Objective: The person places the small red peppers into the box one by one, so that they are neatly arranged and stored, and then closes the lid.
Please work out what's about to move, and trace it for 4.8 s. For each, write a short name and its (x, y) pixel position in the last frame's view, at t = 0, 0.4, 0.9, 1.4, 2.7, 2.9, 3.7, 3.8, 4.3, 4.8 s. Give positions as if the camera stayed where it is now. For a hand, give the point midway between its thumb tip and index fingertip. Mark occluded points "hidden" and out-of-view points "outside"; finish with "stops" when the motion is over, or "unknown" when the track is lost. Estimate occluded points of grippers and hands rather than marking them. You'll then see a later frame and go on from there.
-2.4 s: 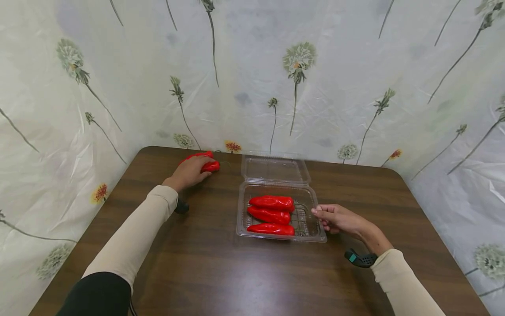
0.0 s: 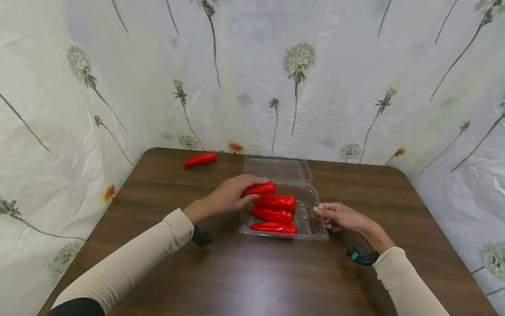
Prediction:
small red pepper: (257, 190) (271, 202) (276, 209) (278, 214) (272, 215) stops
left hand: (271, 189) (284, 201) (290, 209) (293, 214) (278, 205) (269, 197) (244, 174) (242, 172) (230, 162) (220, 159)

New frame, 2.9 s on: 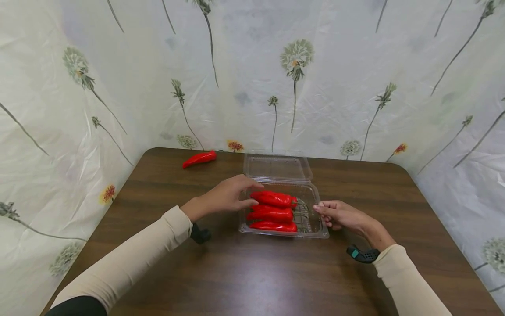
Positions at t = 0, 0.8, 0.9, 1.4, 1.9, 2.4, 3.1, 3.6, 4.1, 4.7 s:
small red pepper: (200, 158) (200, 158) (200, 158) (203, 157) (202, 157) (203, 157) (202, 160) (202, 163) (207, 168) (219, 171)
left hand: (269, 195) (244, 173) (241, 171) (230, 161) (220, 158) (220, 158) (218, 160) (217, 164) (222, 169) (234, 172)

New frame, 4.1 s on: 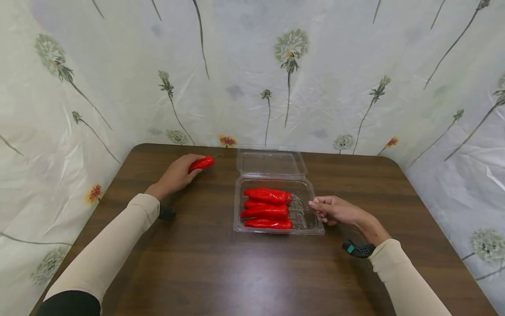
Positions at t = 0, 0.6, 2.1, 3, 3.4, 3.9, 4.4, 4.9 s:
small red pepper: (199, 164) (212, 168) (264, 196) (278, 221) (278, 221) (276, 222) stops
left hand: (215, 165) (228, 168) (276, 196) (294, 220) (294, 221) (289, 213) (261, 166) (248, 160)
right hand: (323, 207) (323, 207) (322, 207) (322, 207) (322, 208) (322, 208) (328, 224) (328, 236)

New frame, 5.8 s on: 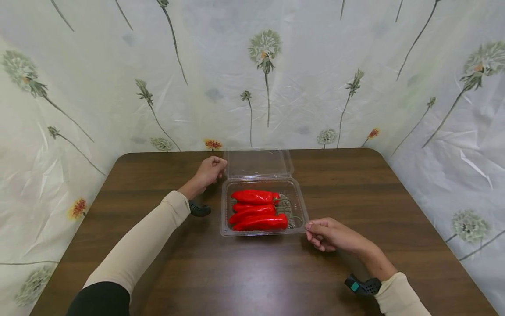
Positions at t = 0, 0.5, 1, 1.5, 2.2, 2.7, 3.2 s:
clear plastic box with hinged lid: (262, 192) (262, 186) (264, 201) (265, 204) stops
left hand: (237, 163) (234, 160) (233, 179) (232, 193) (232, 193) (228, 217) (237, 232)

